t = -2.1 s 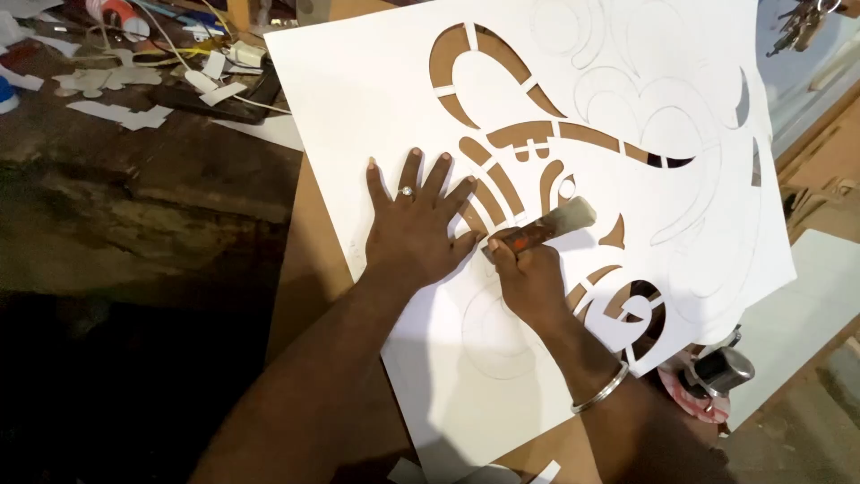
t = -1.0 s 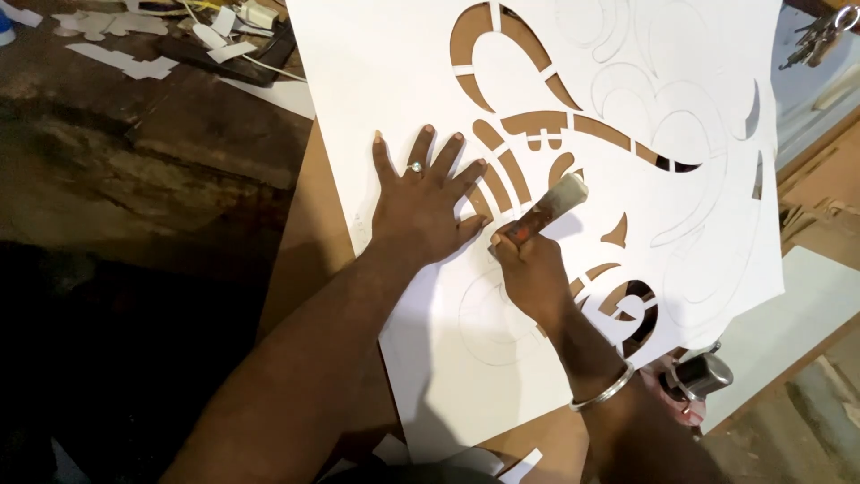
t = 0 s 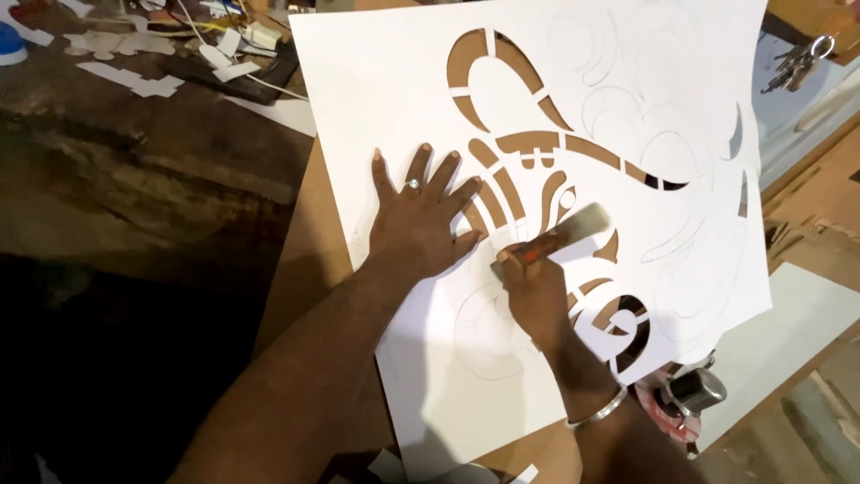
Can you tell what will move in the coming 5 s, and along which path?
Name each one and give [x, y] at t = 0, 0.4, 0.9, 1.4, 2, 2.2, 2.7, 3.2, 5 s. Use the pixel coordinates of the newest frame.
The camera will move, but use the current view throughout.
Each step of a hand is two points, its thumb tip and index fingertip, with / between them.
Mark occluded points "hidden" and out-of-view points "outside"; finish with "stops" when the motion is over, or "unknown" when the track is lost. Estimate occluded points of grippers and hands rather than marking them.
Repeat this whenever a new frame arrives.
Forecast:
white paper stencil sheet: [551, 196] [551, 196] [551, 196] [551, 196] [551, 196] [551, 196] [551, 196] [551, 196] [586, 164]
flat metal cutting knife with red grip: [551, 241] [556, 225] [554, 227] [545, 212] [546, 220] [549, 222] [551, 233] [554, 243] [708, 329]
left hand: [477, 235]/[473, 180] [477, 239]/[474, 180] [481, 242]/[474, 181] [481, 239]/[472, 179] [480, 239]/[473, 178] [480, 238]/[472, 178] [478, 240]/[471, 177] [478, 238]/[472, 178] [499, 244]/[494, 178]
right hand: [502, 256]/[500, 265] [509, 236]/[502, 245] [507, 237]/[501, 245] [498, 233]/[503, 248] [501, 240]/[500, 248] [503, 243]/[505, 256] [504, 250]/[502, 259] [504, 257]/[502, 267] [701, 348]/[711, 326]

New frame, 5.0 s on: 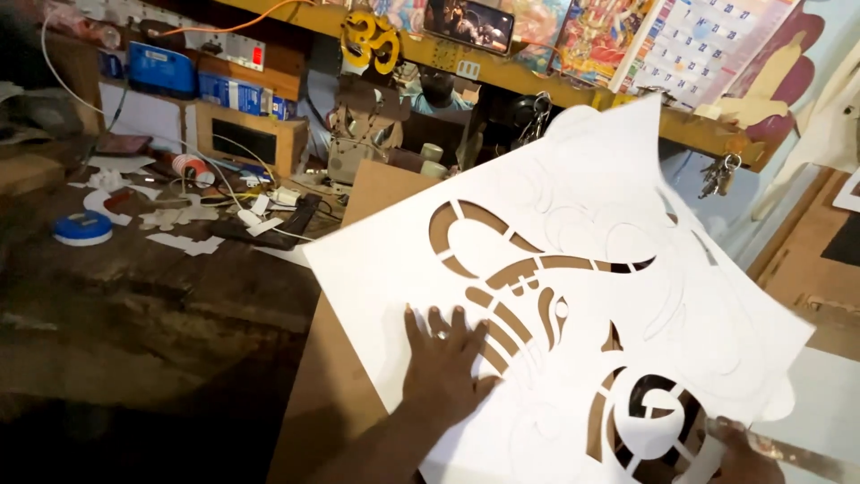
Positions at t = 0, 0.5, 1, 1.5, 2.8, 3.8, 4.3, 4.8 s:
white paper stencil sheet: [554, 298] [538, 294] [532, 278] [531, 281] [518, 293] stops
flat metal cutting knife with red grip: [759, 445] [755, 461] [604, 475] [593, 471] [550, 401] [552, 405] [555, 412] [555, 418]
left hand: [496, 380]/[481, 321] [484, 379]/[469, 322] [475, 362]/[461, 316] [472, 368]/[461, 321] [468, 381]/[456, 328] stops
right hand: [761, 470]/[760, 441] [656, 461]/[663, 430] [549, 457]/[546, 442] [539, 447]/[540, 450] [509, 400]/[508, 405] [510, 405]/[510, 414] [515, 409]/[508, 412] [514, 413]/[502, 420]

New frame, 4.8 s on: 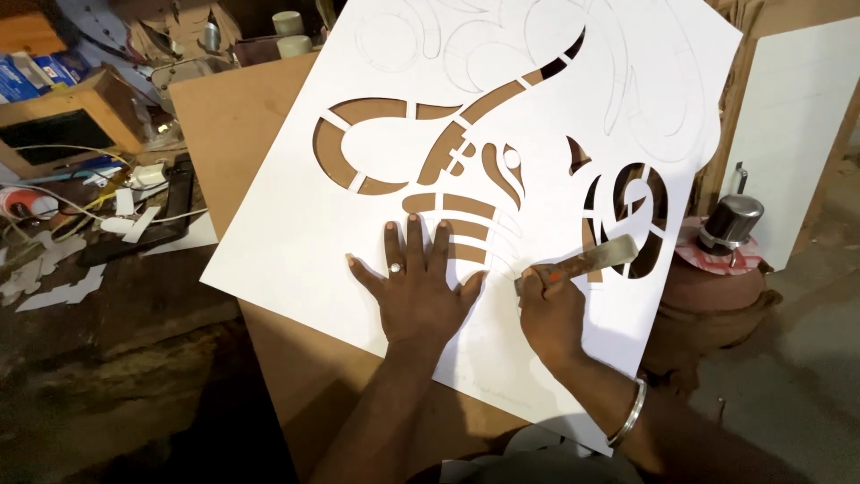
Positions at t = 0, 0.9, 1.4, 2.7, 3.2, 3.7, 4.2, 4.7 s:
flat metal cutting knife with red grip: [576, 265] [545, 205] [534, 204] [514, 200] [514, 203] [519, 205] [524, 209] [531, 214]
right hand: [533, 278]/[522, 287] [507, 231]/[509, 241] [497, 235]/[503, 238] [492, 236]/[498, 238] [496, 236]/[504, 237] [502, 241]/[518, 244] [506, 245]/[517, 244] [512, 248]/[521, 249]

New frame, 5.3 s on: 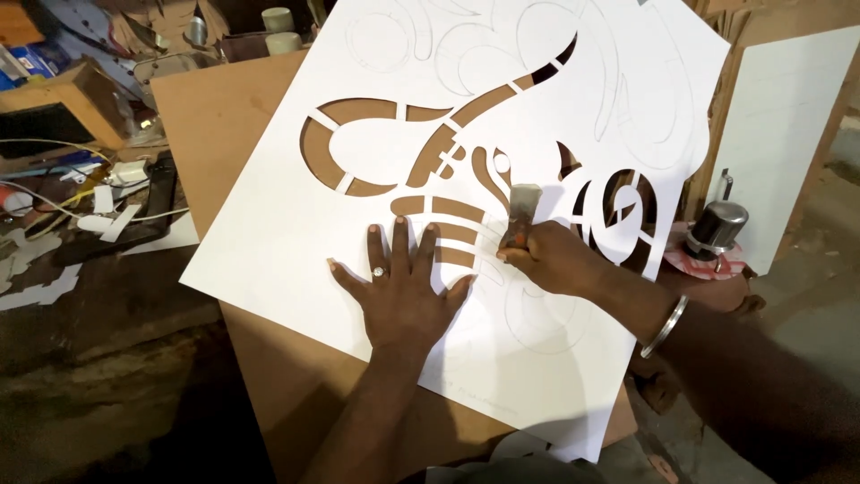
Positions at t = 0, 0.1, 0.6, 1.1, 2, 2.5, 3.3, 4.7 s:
flat metal cutting knife with red grip: [519, 221] [524, 222] [527, 193] [521, 193] [505, 189] [510, 191] [518, 195] [539, 208]
right hand: [503, 254]/[515, 257] [504, 254]/[507, 254] [492, 225]/[496, 228] [487, 224]/[489, 227] [486, 228]/[506, 236] [490, 229]/[501, 235] [497, 234]/[515, 242] [507, 242]/[519, 252]

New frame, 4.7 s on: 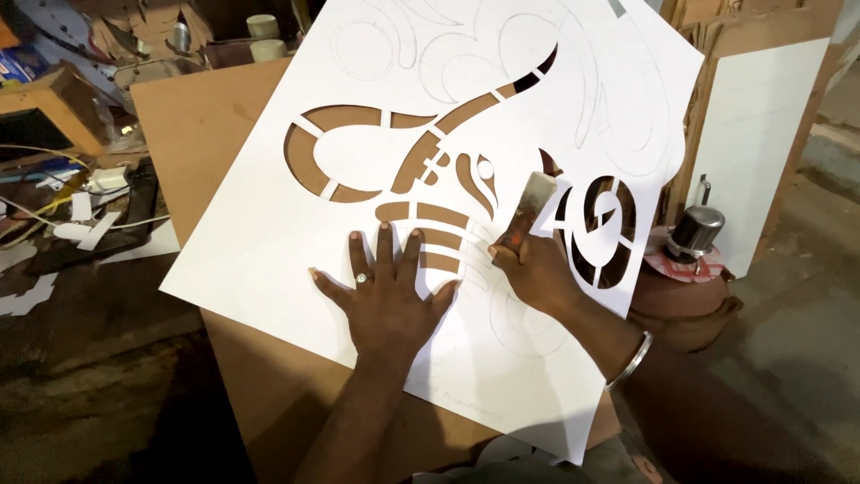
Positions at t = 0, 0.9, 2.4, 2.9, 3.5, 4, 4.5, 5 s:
flat metal cutting knife with red grip: [524, 215] [548, 228] [503, 189] [487, 188] [494, 192] [500, 193] [504, 195] [519, 194]
right hand: [493, 249]/[505, 258] [501, 248]/[497, 258] [471, 222]/[478, 225] [469, 225]/[483, 227] [476, 228]/[491, 233] [482, 232]/[494, 237] [485, 234]/[492, 237] [491, 230]/[496, 234]

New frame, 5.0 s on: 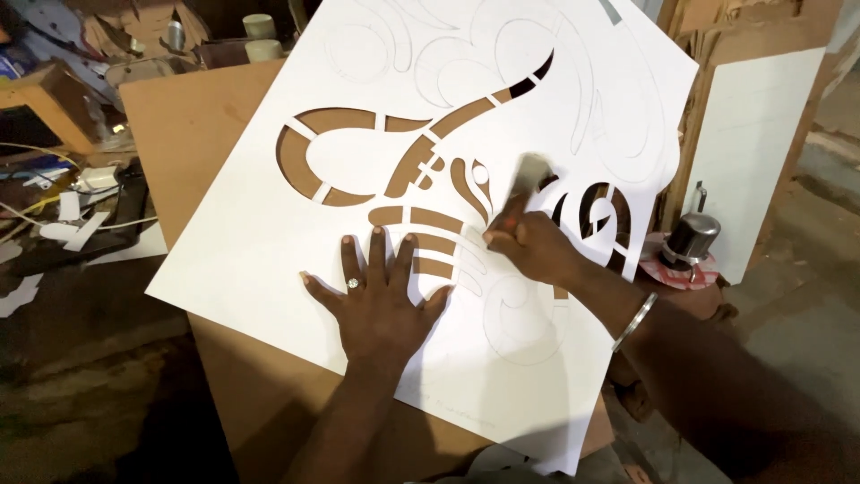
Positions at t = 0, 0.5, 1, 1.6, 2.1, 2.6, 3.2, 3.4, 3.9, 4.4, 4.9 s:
flat metal cutting knife with red grip: [516, 199] [507, 179] [495, 180] [486, 175] [496, 177] [503, 181] [513, 187] [518, 188] [525, 195] [532, 200] [538, 206]
right hand: [488, 236]/[493, 240] [472, 214]/[480, 217] [469, 216]/[478, 221] [468, 218]/[484, 224] [474, 221]/[490, 229] [480, 222]/[496, 233] [483, 225]/[498, 239] [486, 225]/[507, 244] [488, 230]/[502, 248] [489, 229]/[493, 238] [492, 229]/[492, 242]

